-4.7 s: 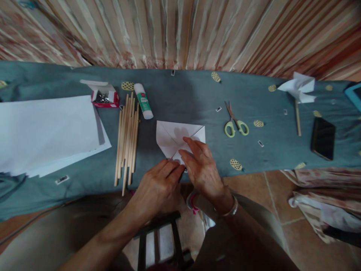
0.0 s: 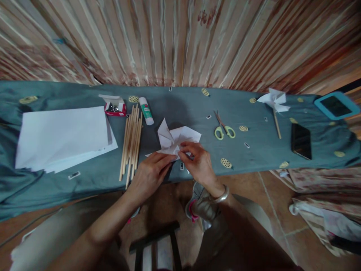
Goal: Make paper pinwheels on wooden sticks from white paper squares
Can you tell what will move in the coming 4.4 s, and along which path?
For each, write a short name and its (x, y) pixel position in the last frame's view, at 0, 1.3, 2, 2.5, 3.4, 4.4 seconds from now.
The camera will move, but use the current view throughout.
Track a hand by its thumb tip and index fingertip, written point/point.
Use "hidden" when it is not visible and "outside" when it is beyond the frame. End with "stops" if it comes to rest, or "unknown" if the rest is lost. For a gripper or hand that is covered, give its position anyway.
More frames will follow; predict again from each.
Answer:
right hand: (180, 152)/(178, 155) (181, 157)/(173, 154) (180, 156)/(170, 150) stops

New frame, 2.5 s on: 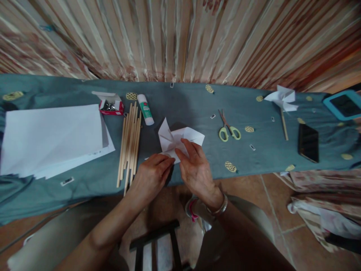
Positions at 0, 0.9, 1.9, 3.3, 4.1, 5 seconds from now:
white paper pinwheel without a stick: (178, 142) (177, 142) (176, 142) (179, 159) (181, 157) (177, 154)
left hand: (171, 164)/(175, 161) (171, 164)/(175, 161) (170, 165)/(176, 162) (159, 153)/(166, 141) (181, 180)/(183, 175) (178, 181)/(187, 170)
right hand: (182, 160)/(171, 151) (183, 155)/(173, 150) (183, 155)/(173, 150) (205, 169)/(202, 153) (205, 173)/(191, 168) (188, 165)/(185, 164)

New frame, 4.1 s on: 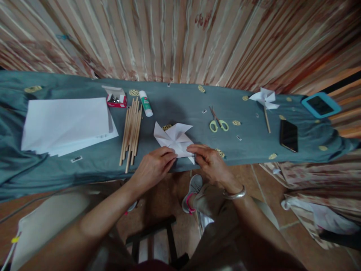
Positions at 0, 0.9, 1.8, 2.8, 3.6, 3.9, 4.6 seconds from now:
left hand: (175, 160)/(177, 158) (172, 161)/(180, 151) (173, 162)/(177, 156) (173, 162)/(176, 157) stops
right hand: (197, 156)/(184, 151) (181, 148)/(179, 148) (180, 147)/(178, 148) (179, 148)/(177, 149) (180, 149)/(176, 147) (179, 149)/(176, 148) (178, 150)/(173, 147)

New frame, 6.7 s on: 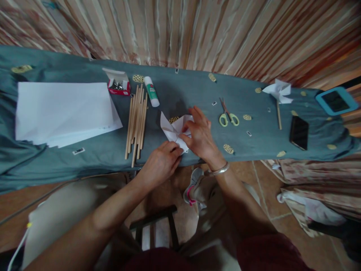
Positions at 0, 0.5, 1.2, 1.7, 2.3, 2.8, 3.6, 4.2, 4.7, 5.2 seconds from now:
white paper pinwheel without a stick: (177, 133) (180, 136) (179, 136) (177, 135) (179, 135) (179, 135) (171, 131) (171, 127) (135, 106) (4, 76)
left hand: (180, 157)/(182, 155) (182, 157)/(183, 152) (158, 130)/(163, 124) (158, 130)/(158, 117) (157, 134)/(146, 112) (155, 134)/(149, 122) (176, 140)/(170, 128) (174, 129)/(164, 121) (134, 110)/(124, 101) (9, 83)/(1, 72)
right hand: (180, 133)/(182, 131) (180, 135)/(187, 107) (180, 135)/(182, 111) (179, 134)/(186, 110) (188, 125)/(197, 109) (184, 129)/(193, 119) (183, 130)/(199, 108) (181, 133)/(196, 107) (202, 115)/(195, 109) (142, 115)/(138, 114)

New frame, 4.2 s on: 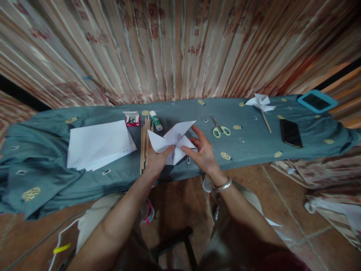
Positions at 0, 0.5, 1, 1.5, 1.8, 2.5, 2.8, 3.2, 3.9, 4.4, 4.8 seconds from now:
white paper pinwheel without a stick: (174, 144) (147, 133) (77, 129) (80, 128) (91, 127) (141, 126) (151, 123) (162, 125) (167, 129) (170, 131) (173, 133)
small metal thumbtack: hidden hidden hidden hidden hidden (172, 143) (183, 143) (191, 144) (185, 148) (188, 151) (183, 146)
left hand: (176, 145)/(168, 140) (147, 136)/(140, 131) (80, 132)/(75, 127) (87, 131)/(77, 127) (96, 130)/(87, 124) (143, 128)/(135, 126) (153, 127)/(146, 124) (162, 127)/(156, 126) unknown
right hand: (181, 147)/(190, 126) (194, 132)/(190, 128) (152, 138)/(149, 138) (157, 136)/(153, 134) (153, 134)/(152, 135) (172, 142)/(174, 141) (183, 145)/(185, 141) (193, 144)/(194, 141) (187, 148)/(188, 146) (187, 153)/(188, 151) (184, 147)/(184, 146)

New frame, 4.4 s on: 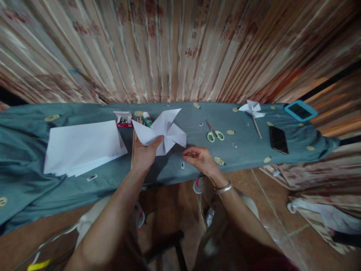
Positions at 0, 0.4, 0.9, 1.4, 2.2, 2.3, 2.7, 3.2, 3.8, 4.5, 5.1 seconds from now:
white paper pinwheel without a stick: (164, 135) (168, 137) (172, 141) (174, 144) stops
small metal thumbtack: (183, 156) (178, 153) (176, 146) (176, 146) (176, 147) (176, 147) (176, 147) (176, 147) (176, 148) (177, 150) (175, 147)
left hand: (163, 136)/(154, 133) (168, 138)/(161, 136) (172, 143)/(165, 140) (175, 146)/(166, 140) (174, 147)/(167, 141) (175, 147)/(166, 141) (174, 147)/(166, 141) (176, 148)/(168, 144) (175, 149)/(167, 144) (176, 151)/(168, 147) (175, 148)/(168, 145)
right hand: (181, 158)/(182, 156) (179, 153)/(179, 152) (180, 148)/(177, 149) (179, 148)/(177, 148) (178, 148)/(177, 147) (178, 149)/(178, 148) (178, 149)/(177, 148) (176, 148)/(177, 147) (176, 149)/(188, 126) (178, 150)/(188, 126) (176, 148)/(186, 127)

